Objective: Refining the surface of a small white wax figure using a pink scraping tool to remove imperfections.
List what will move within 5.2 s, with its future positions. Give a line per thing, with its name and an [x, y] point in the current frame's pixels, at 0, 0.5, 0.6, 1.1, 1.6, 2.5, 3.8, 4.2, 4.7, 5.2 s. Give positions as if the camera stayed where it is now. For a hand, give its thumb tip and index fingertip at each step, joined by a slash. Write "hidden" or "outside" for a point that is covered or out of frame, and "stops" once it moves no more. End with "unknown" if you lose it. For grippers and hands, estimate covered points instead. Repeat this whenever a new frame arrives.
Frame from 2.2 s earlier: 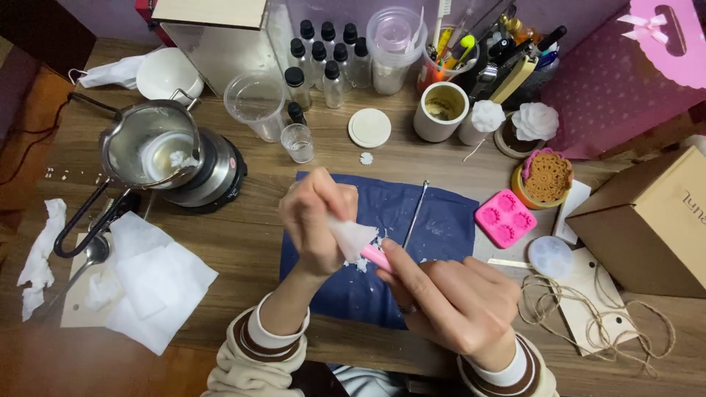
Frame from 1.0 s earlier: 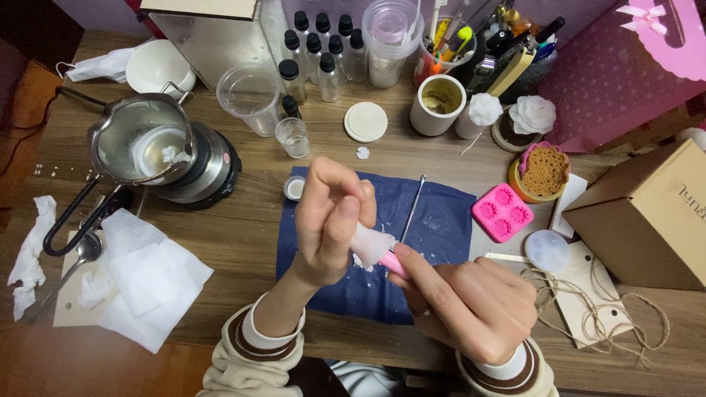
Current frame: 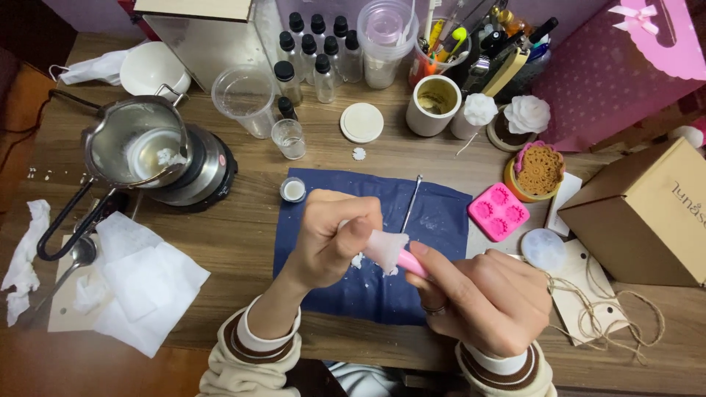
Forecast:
small white wax figure: [381, 246] [379, 228] [397, 214] [405, 214] [416, 242] [421, 239] [417, 247] stops
pink-handled brush tool: [415, 266] [419, 250] [442, 238] [447, 239] [453, 262] [459, 259] [463, 268] [472, 255] [465, 258] [464, 259]
left hand: [367, 220]/[360, 250] [359, 221]/[377, 218] [364, 223]/[367, 193] [391, 225]/[394, 193] [401, 241]/[408, 225] [399, 234]/[400, 228] [398, 243]/[398, 248] [401, 256]/[405, 237] [400, 246]/[399, 225] [402, 238]/[399, 229]
right hand: [418, 271]/[418, 249] [419, 260]/[425, 231] [435, 239]/[441, 218] [442, 240]/[450, 220] [446, 266]/[446, 244] [447, 260]/[449, 239] [457, 275]/[449, 246] [467, 262]/[457, 238] [452, 263]/[451, 239] [455, 267]/[453, 246]

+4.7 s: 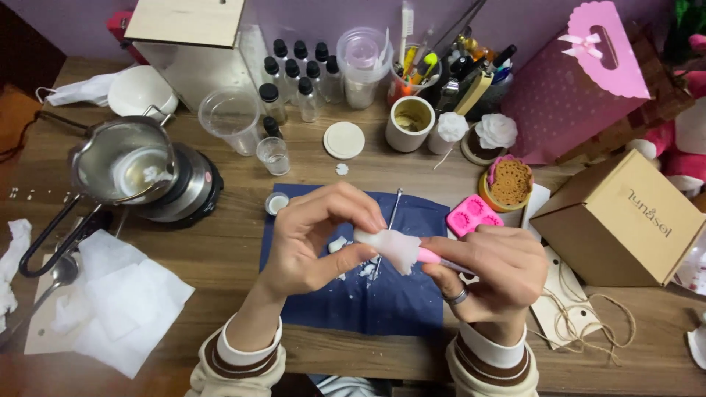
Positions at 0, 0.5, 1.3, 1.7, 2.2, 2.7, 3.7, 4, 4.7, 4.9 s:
small white wax figure: [390, 246] [392, 248] [395, 234] [390, 231] [393, 244] [396, 244] [395, 242] [395, 234] [397, 246] [396, 245]
left hand: [374, 249]/[373, 230] [375, 241]/[373, 233] [376, 235]/[375, 228] [372, 231]/[383, 199] [374, 242]/[378, 233] [377, 242]/[384, 242] [375, 237]/[383, 227] [374, 233]/[382, 225] [376, 247]/[378, 235] [373, 248]/[379, 238]
right hand: [422, 264]/[422, 243] [425, 267]/[424, 249] [430, 253]/[427, 239] [430, 251]/[432, 240] [424, 254]/[424, 245] [430, 257]/[428, 241] [422, 257]/[424, 239] [422, 248]/[421, 235] [427, 249]/[427, 243] [421, 251]/[421, 242]

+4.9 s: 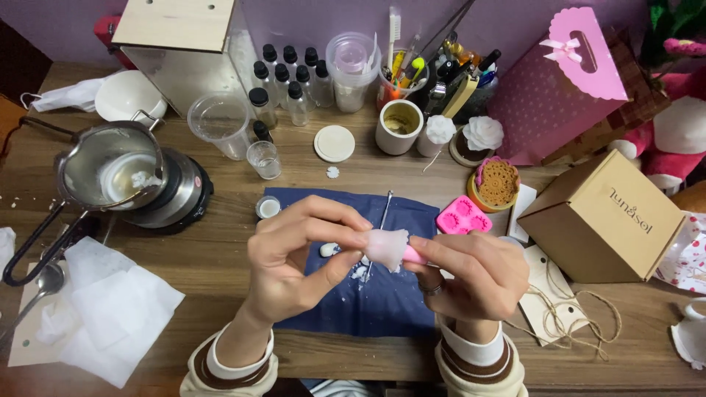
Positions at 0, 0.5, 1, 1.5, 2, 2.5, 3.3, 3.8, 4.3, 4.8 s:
small white wax figure: [384, 246] [375, 248] [378, 251] [383, 252] [391, 249] [377, 241] [380, 254] [395, 258] [395, 259] [399, 273]
pink-handled brush tool: [417, 256] [415, 255] [413, 256] [493, 289] [450, 295] [411, 301] [439, 310] [439, 307] [451, 288] [460, 309]
left hand: [362, 249]/[367, 239] [364, 257]/[361, 235] [365, 252]/[370, 242] [371, 235]/[380, 232] [387, 251]/[387, 217] [380, 235]/[377, 237] [376, 245]/[377, 242] [386, 249]/[389, 244] [381, 252]/[381, 244] [381, 267]/[376, 261]
right hand: [409, 251]/[409, 242] [409, 263]/[407, 242] [405, 269]/[399, 245] [447, 246]/[464, 247] [423, 270]/[410, 244] [382, 257]/[390, 241] [416, 307]/[405, 243] [412, 269]/[406, 244] [412, 271]/[403, 245] [416, 287]/[419, 246]

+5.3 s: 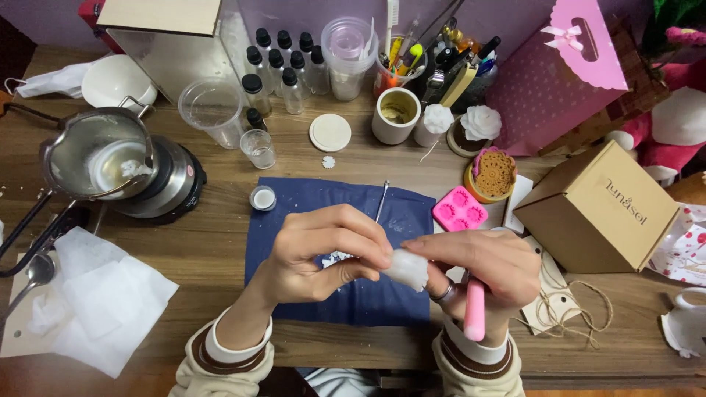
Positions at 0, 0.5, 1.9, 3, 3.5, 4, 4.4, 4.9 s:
small white wax figure: [404, 268] [399, 211] [384, 214] [381, 214] [377, 209] [382, 210] [373, 212] [374, 212]
pink-handled brush tool: [475, 303] [442, 291] [451, 292] [456, 287] [451, 273] [452, 286] [449, 283] [454, 269]
left hand: [380, 271]/[386, 260] [398, 239]/[373, 211] [366, 231]/[368, 229] [371, 237]/[370, 225] [363, 224]/[361, 221] [367, 223]/[379, 215] [382, 238]/[393, 222] [374, 228]/[378, 222]
right hand: [421, 264]/[414, 247] [420, 222]/[424, 214] [403, 234]/[406, 224] [398, 234]/[402, 229] [377, 233]/[396, 221] [395, 226]/[398, 226] [395, 232]/[392, 232] [392, 225]/[394, 228]

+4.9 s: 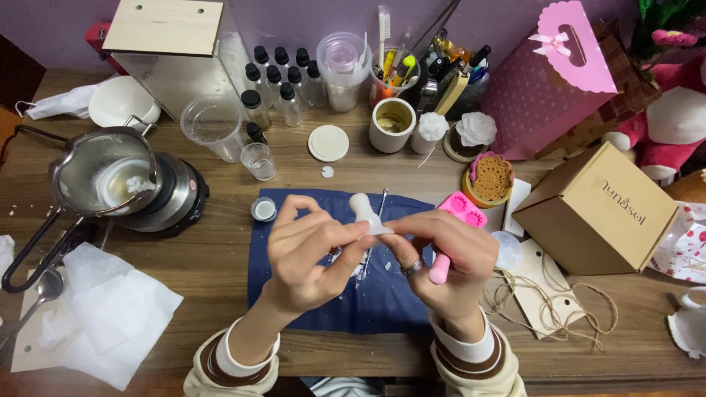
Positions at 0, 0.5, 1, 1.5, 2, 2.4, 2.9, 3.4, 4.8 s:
small white wax figure: [366, 215] [372, 222] [378, 211] [379, 218] [375, 230] [346, 205] [341, 200] [343, 218] [376, 236]
pink-handled brush tool: [440, 267] [448, 268] [430, 260] [433, 263] [452, 284] [422, 253] [379, 224] [383, 258] [383, 258]
left hand: [367, 231]/[370, 225] [383, 244]/[382, 213] [365, 229]/[376, 211] [368, 231]/[374, 226] [376, 256]/[379, 246] [328, 198]/[329, 189] [314, 190]/[328, 169] [316, 204]/[332, 191] [368, 253]/[364, 244]
right hand: [384, 228]/[386, 230] [390, 227]/[395, 230] [381, 225]/[387, 232] [385, 230]/[394, 239] [385, 250]/[384, 248] [390, 249]/[380, 235] [382, 226]/[377, 213] [427, 371]/[442, 358] [383, 257]/[398, 228]

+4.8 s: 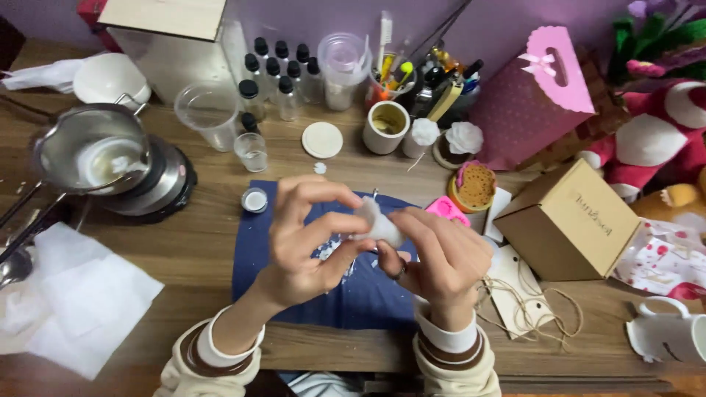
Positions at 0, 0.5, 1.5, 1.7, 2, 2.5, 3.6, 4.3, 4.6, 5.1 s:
small white wax figure: [378, 224] [375, 217] [383, 215] [383, 216] [379, 207] [373, 219] [374, 225] [379, 222] [374, 238] [367, 240]
left hand: [371, 239]/[366, 231] [368, 226]/[360, 219] [367, 218]/[373, 221] [377, 231]/[363, 225] [369, 218]/[364, 211] [374, 231]/[365, 233] [375, 236]/[366, 233] [366, 231]/[360, 228] [344, 266]/[349, 198] [356, 243]/[377, 203]
right hand: [384, 244]/[397, 219] [379, 236]/[391, 216] [391, 229]/[388, 220] [390, 232]/[391, 218] [391, 225]/[395, 198] [393, 229]/[391, 201] [417, 223]/[390, 208] [390, 242]/[395, 216] [385, 228]/[383, 216] [376, 250]/[372, 218]

